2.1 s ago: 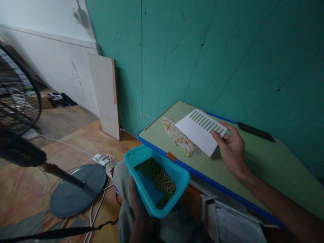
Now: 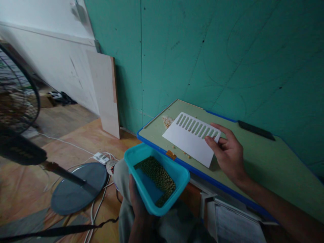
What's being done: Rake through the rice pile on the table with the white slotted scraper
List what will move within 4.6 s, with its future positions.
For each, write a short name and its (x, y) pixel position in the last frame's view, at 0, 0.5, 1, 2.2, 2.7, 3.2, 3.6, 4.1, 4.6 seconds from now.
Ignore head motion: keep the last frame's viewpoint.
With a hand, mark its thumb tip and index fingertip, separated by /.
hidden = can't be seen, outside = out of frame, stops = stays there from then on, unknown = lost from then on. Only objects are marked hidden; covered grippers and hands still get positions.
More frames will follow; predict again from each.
right hand: (206, 138)/(211, 125) (205, 138)/(210, 125) (203, 140)/(209, 126) (201, 140)/(207, 127) (201, 144)/(206, 128) (199, 144)/(204, 129) (204, 142)/(211, 126) (205, 138)/(212, 124) (203, 139)/(209, 125)

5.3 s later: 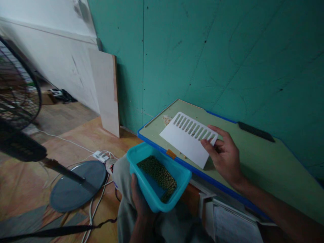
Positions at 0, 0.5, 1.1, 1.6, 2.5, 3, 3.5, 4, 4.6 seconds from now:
white slotted scraper: (190, 138) (190, 139) (187, 141) (189, 139) (196, 134) (172, 134) (191, 131) (199, 125) (192, 129)
right hand: (201, 142)/(208, 127) (201, 143)/(207, 127) (199, 146)/(204, 129) (201, 143)/(208, 128) (206, 137)/(213, 124) (182, 138)/(185, 123) (199, 136)/(204, 123) (208, 128)/(216, 116) (202, 132)/(209, 119)

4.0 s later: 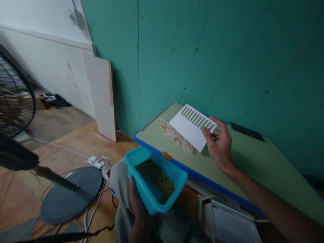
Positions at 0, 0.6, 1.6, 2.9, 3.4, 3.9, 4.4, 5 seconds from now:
white slotted scraper: (193, 126) (187, 130) (183, 132) (182, 134) (181, 135) (180, 136) stops
right hand: (202, 129)/(209, 118) (196, 133)/(202, 121) (193, 135)/(199, 122) (192, 138)/(197, 124) (191, 139)/(196, 125) (190, 139)/(195, 126) (190, 140)/(194, 126) (189, 142)/(194, 126)

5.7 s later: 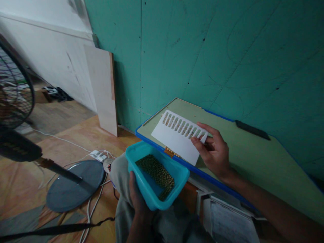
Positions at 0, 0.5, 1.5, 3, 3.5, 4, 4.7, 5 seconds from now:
white slotted scraper: (180, 136) (180, 137) (180, 138) (197, 125) (196, 124) (191, 126) (191, 126) (188, 128)
right hand: (192, 140)/(197, 125) (192, 140)/(197, 125) (192, 141)/(197, 126) (207, 125)/(215, 116) (206, 126)/(214, 116) (202, 128)/(210, 117) (202, 129)/(210, 117) (200, 132)/(207, 118)

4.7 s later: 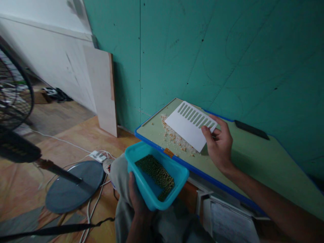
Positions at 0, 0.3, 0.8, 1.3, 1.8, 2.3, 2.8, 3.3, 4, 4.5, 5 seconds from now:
white slotted scraper: (191, 125) (188, 127) (185, 131) (183, 133) (182, 134) (181, 134) (181, 135) (180, 136) (179, 136) (181, 134) (185, 129)
right hand: (202, 128)/(210, 116) (200, 131)/(207, 117) (196, 134)/(202, 120) (195, 135)/(200, 122) (194, 137)/(198, 123) (194, 138)/(198, 123) (194, 139)/(198, 124) (194, 139)/(198, 124) (193, 141)/(197, 124) (193, 138)/(197, 123) (195, 134)/(202, 120)

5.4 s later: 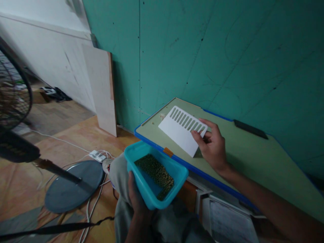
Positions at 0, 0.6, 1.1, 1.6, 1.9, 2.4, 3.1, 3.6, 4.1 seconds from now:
white slotted scraper: (183, 130) (196, 124) (191, 125) (188, 127) (187, 128) (184, 130) (182, 132) (181, 133) (179, 134)
right hand: (192, 133)/(199, 120) (204, 125)/(213, 116) (199, 127)/(207, 117) (198, 130)/(205, 118) (196, 131)/(203, 118) (194, 133)/(199, 120) (193, 136)/(198, 122) (192, 137)/(197, 122) (191, 139)/(196, 123)

